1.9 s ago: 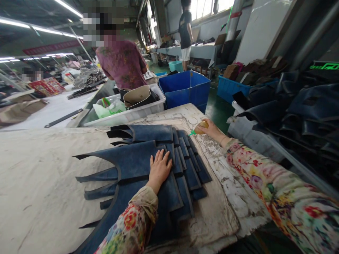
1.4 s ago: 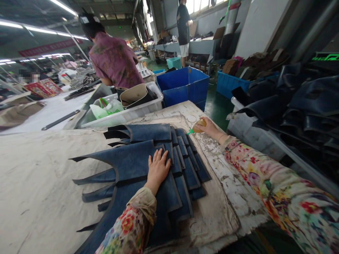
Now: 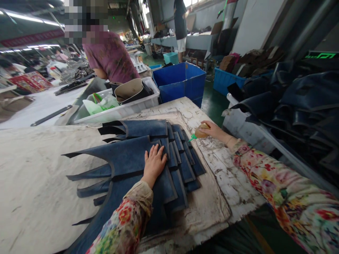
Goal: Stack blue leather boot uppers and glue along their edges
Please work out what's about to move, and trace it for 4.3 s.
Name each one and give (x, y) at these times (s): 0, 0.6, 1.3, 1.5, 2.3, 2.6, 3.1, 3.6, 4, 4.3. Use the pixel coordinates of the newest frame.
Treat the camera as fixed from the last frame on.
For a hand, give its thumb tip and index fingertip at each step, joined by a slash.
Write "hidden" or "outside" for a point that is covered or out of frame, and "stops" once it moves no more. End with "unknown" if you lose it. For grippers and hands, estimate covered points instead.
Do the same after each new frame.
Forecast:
glue squeeze bottle with green nozzle: (202, 132) (206, 138) (215, 151) (213, 145) (221, 161) (217, 156) (220, 160) (208, 143) stops
right hand: (199, 130)/(200, 124) (205, 137)/(205, 131) (214, 150)/(211, 141) (213, 147)/(211, 138) (223, 161)/(219, 150) (217, 156)/(215, 145) (220, 162)/(217, 149) (208, 145)/(209, 136) stops

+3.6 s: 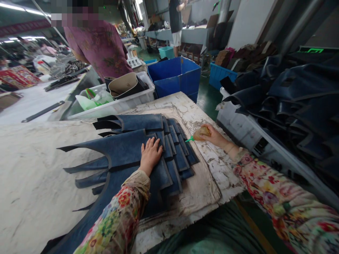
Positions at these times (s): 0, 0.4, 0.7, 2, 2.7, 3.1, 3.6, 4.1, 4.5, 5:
glue squeeze bottle with green nozzle: (201, 134) (202, 134) (202, 134) (191, 119) (206, 144) (203, 143) (200, 137) (196, 130) (195, 128) (191, 124)
right hand: (201, 136)/(202, 128) (202, 136)/(203, 128) (202, 135)/(204, 127) (189, 120)/(192, 114) (205, 145)/(206, 136) (202, 144)/(204, 135) (198, 139)/(200, 130) (194, 133)/(197, 125) (193, 131)/(196, 123) (189, 126)/(192, 118)

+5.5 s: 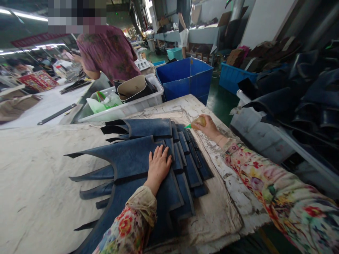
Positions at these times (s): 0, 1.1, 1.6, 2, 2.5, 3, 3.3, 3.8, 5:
glue squeeze bottle with green nozzle: (199, 123) (195, 120) (198, 125) (200, 128) (203, 135) (207, 140) (211, 147) (216, 154) (218, 166)
right hand: (195, 125)/(199, 117) (193, 119)/(196, 114) (196, 124)/(199, 118) (198, 127)/(201, 121) (202, 134)/(203, 127) (206, 140)/(205, 132) (211, 146)/(210, 137) (216, 155)/(214, 144) (217, 167)/(213, 154)

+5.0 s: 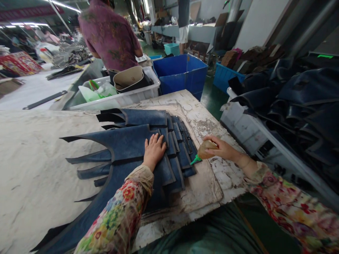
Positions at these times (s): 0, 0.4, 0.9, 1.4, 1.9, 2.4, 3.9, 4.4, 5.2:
glue squeeze bottle with green nozzle: (206, 150) (206, 152) (200, 136) (199, 134) (194, 125) (189, 118) (191, 126) (194, 130) (197, 139)
right hand: (205, 150)/(203, 140) (206, 153)/(204, 142) (199, 139)/(200, 130) (198, 137)/(199, 128) (192, 127)/(194, 119) (187, 119)/(189, 112) (189, 122)/(191, 119) (192, 127)/(193, 123) (197, 139)/(197, 132)

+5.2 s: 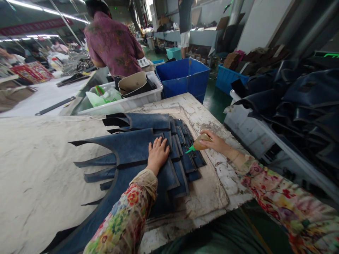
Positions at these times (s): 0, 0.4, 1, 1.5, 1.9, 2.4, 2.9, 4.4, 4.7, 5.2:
glue squeeze bottle with green nozzle: (201, 143) (204, 147) (209, 157) (200, 147) (193, 135) (198, 142) (193, 132) (182, 113) stops
right hand: (201, 142)/(200, 135) (205, 148)/(204, 139) (209, 157)/(207, 147) (200, 149)/(201, 139) (193, 138)/(195, 129) (198, 144)/(198, 135) (192, 133)/(193, 125) (181, 113)/(184, 108) stops

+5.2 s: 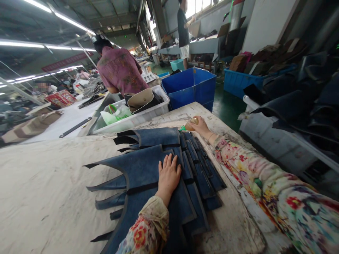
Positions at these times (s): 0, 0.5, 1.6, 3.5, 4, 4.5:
glue squeeze bottle with green nozzle: (191, 125) (195, 132) (201, 146) (234, 146) (234, 150) (234, 150)
right hand: (189, 123)/(193, 119) (194, 131)/(196, 126) (201, 144)/(200, 137) (232, 153)/(233, 142) (208, 188)/(206, 190) (193, 183)/(195, 185)

